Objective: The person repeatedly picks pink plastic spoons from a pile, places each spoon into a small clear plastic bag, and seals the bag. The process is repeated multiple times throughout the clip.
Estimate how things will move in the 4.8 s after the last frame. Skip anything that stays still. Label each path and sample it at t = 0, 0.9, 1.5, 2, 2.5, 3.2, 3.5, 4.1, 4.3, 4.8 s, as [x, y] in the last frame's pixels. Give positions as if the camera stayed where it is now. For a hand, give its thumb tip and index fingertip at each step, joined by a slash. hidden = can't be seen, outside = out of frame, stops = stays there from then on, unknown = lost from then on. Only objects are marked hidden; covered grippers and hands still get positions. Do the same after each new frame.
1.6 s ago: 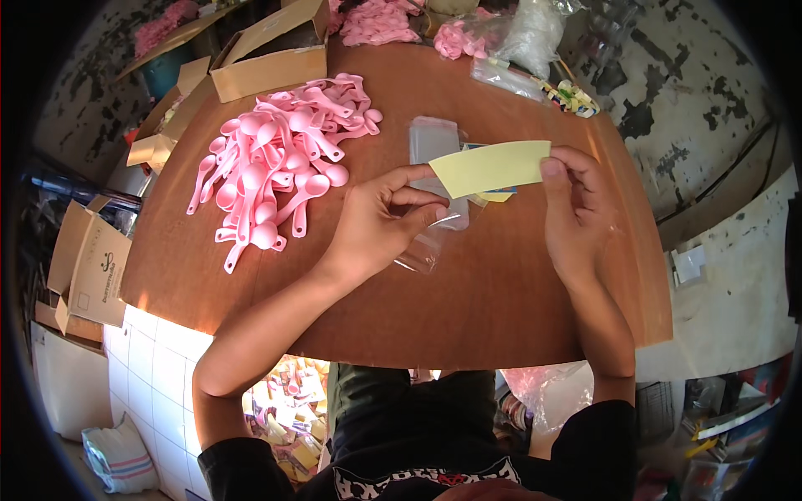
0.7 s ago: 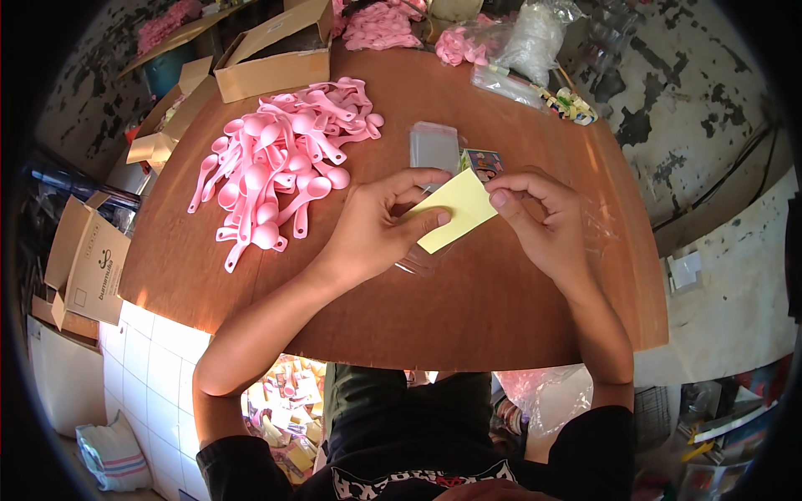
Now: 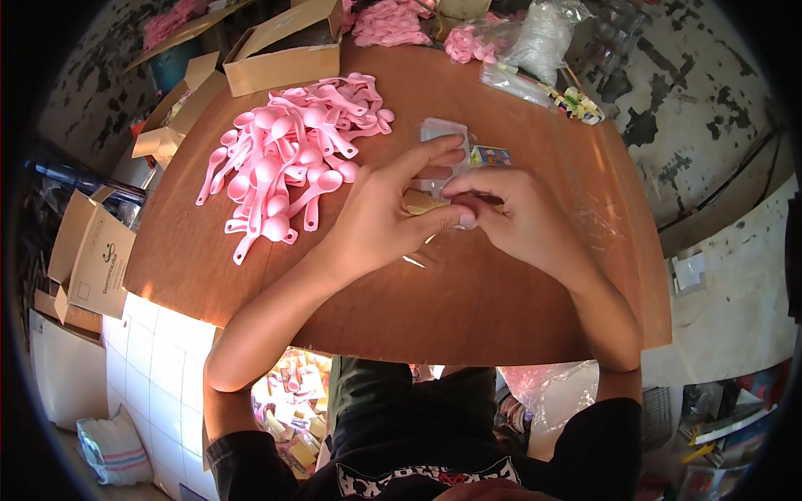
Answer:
yellow backing card: [424, 215] [429, 252] [420, 244] [427, 244] [430, 238] [415, 258] [398, 261] [411, 268] [401, 249] [431, 242]
small clear plastic bag: [429, 219] [436, 237] [431, 229] [434, 228] [440, 221] [431, 233] [419, 235] [437, 248] [420, 215] [435, 224]
pink plastic spoon: hidden [391, 125] [503, 143] [490, 148] [481, 154] [447, 202] [436, 214] [448, 230] [423, 192] [442, 195]
left hand: [461, 203]/[457, 149] [464, 239]/[471, 175] [446, 229]/[447, 170] [452, 219]/[452, 166] [451, 207]/[452, 159] [442, 210]/[446, 169] [433, 220]/[447, 181] [440, 241]/[476, 206] [431, 195]/[432, 147] [450, 197]/[455, 176]
right hand: [460, 206]/[449, 192] [433, 155]/[421, 123] [533, 114]/[532, 96] [522, 113]/[520, 103] [512, 120]/[512, 108] [468, 167]/[470, 153] [470, 178]/[471, 173] [531, 190]/[542, 188] [669, 175]/[660, 173] [603, 196]/[599, 182]

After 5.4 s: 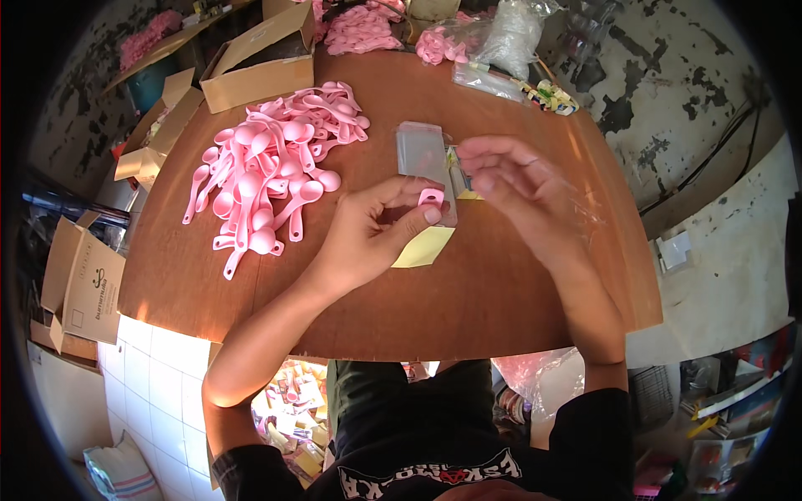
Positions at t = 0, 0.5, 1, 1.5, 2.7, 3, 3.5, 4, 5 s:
yellow backing card: [422, 244] [432, 247] [422, 253] [477, 214] [441, 262] [443, 271] [437, 266] [444, 269] [441, 250]
small clear plastic bag: [425, 230] [436, 233] [426, 238] [482, 197] [443, 244] [446, 251] [441, 249] [448, 247] [442, 239]
pink plastic spoon: [430, 207] [441, 208] [430, 211] [482, 197] [453, 233] [454, 244] [451, 239] [455, 246] [451, 220]
left hand: [434, 213]/[440, 195] [444, 210]/[448, 193] [437, 216]/[441, 202] [449, 233]/[431, 165] [426, 209]/[432, 198] [430, 214]/[433, 204] [418, 205]/[425, 199] [430, 207]/[429, 199] [424, 214]/[425, 197]
right hand: [477, 178]/[467, 148] [584, 201]/[585, 188] [524, 206]/[523, 188] [515, 156]/[506, 145] [472, 219]/[461, 211] [482, 213]/[470, 204] [487, 208]/[474, 209] [486, 217]/[472, 217] [470, 215]/[461, 208]

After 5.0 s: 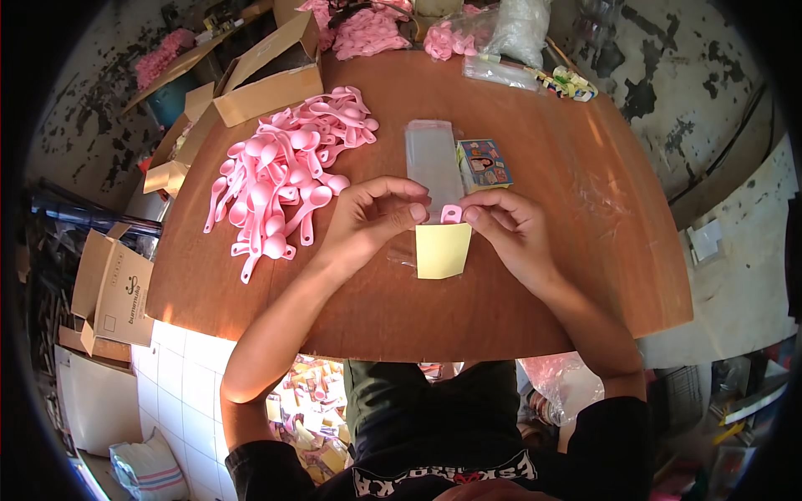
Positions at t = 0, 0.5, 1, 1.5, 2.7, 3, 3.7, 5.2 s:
small clear plastic bag: [403, 252] [403, 252] [403, 252] [403, 252] [403, 252] [409, 241] [432, 227] [408, 223]
yellow backing card: [484, 163] [484, 163] [484, 163] [484, 163] [484, 163] [484, 163] [480, 159] [441, 165]
left hand: [421, 213]/[423, 196] [419, 209]/[421, 199] [414, 214]/[423, 207] [420, 226]/[421, 210] [327, 438]/[323, 412] [413, 425]/[430, 404] [419, 225]/[420, 205] [413, 201]/[416, 207]
right hand: [470, 211]/[461, 205] [474, 207]/[469, 196] [475, 214]/[465, 208] [468, 225]/[463, 209] [448, 223]/[447, 203] [429, 280]/[426, 258] [488, 189]/[486, 171] [464, 146]/[467, 133]

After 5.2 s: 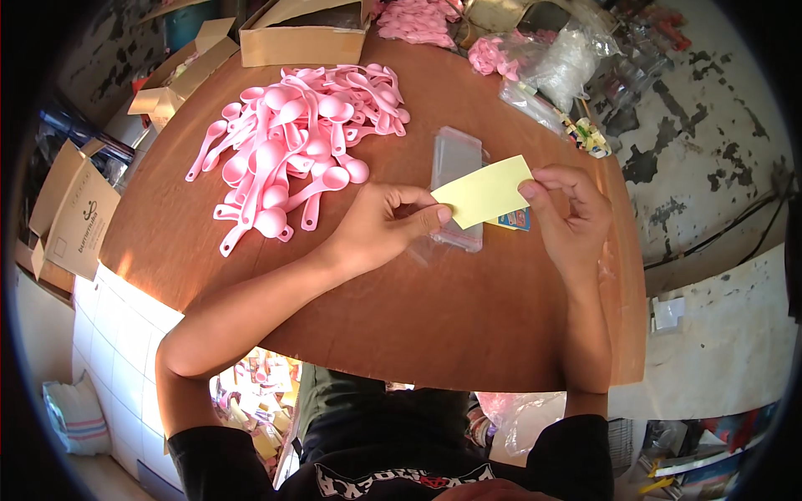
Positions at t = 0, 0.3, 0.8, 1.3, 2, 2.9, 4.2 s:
small clear plastic bag: [429, 238] [428, 246] [442, 249] [436, 256] [421, 330] [429, 268] [418, 284]
yellow backing card: [485, 192] [459, 217] [434, 253] [431, 264] [416, 329] [429, 271] [408, 302]
pink plastic spoon: [348, 164] [348, 164] [348, 164] [348, 164] [380, 201] [520, 163] [451, 247]
left hand: [446, 220]/[441, 224] [452, 223]/[455, 219] [452, 239]/[460, 213] [469, 239]/[467, 202] [460, 331]/[473, 310] [468, 252]/[478, 213] [454, 267]/[466, 220]
right hand: [523, 186]/[530, 174] [502, 202]/[502, 188] [467, 256]/[455, 227] [472, 236]/[459, 224] [358, 181]/[354, 165] [541, 156]/[542, 135] [476, 224]/[483, 212]

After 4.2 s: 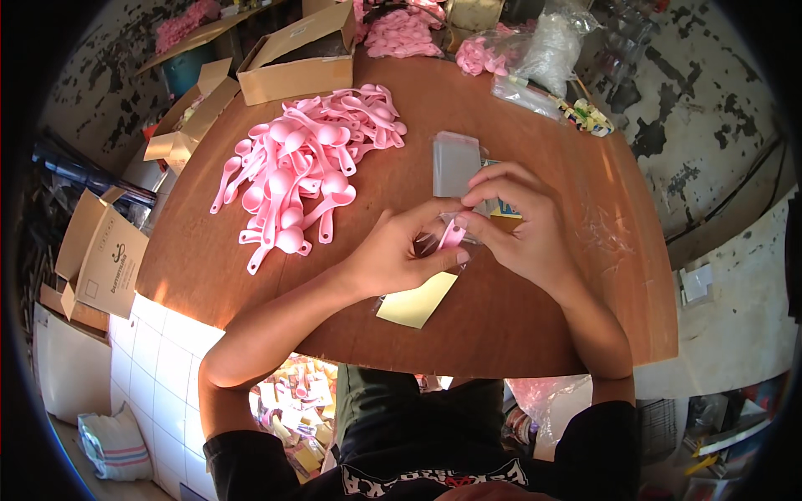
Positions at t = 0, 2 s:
small clear plastic bag: [426, 278] [427, 304]
yellow backing card: [417, 296] [409, 324]
pink plastic spoon: [450, 239] [462, 285]
left hand: [458, 258]/[463, 213] [464, 299]/[480, 255]
right hand: [468, 215]/[472, 202] [494, 255]/[506, 249]

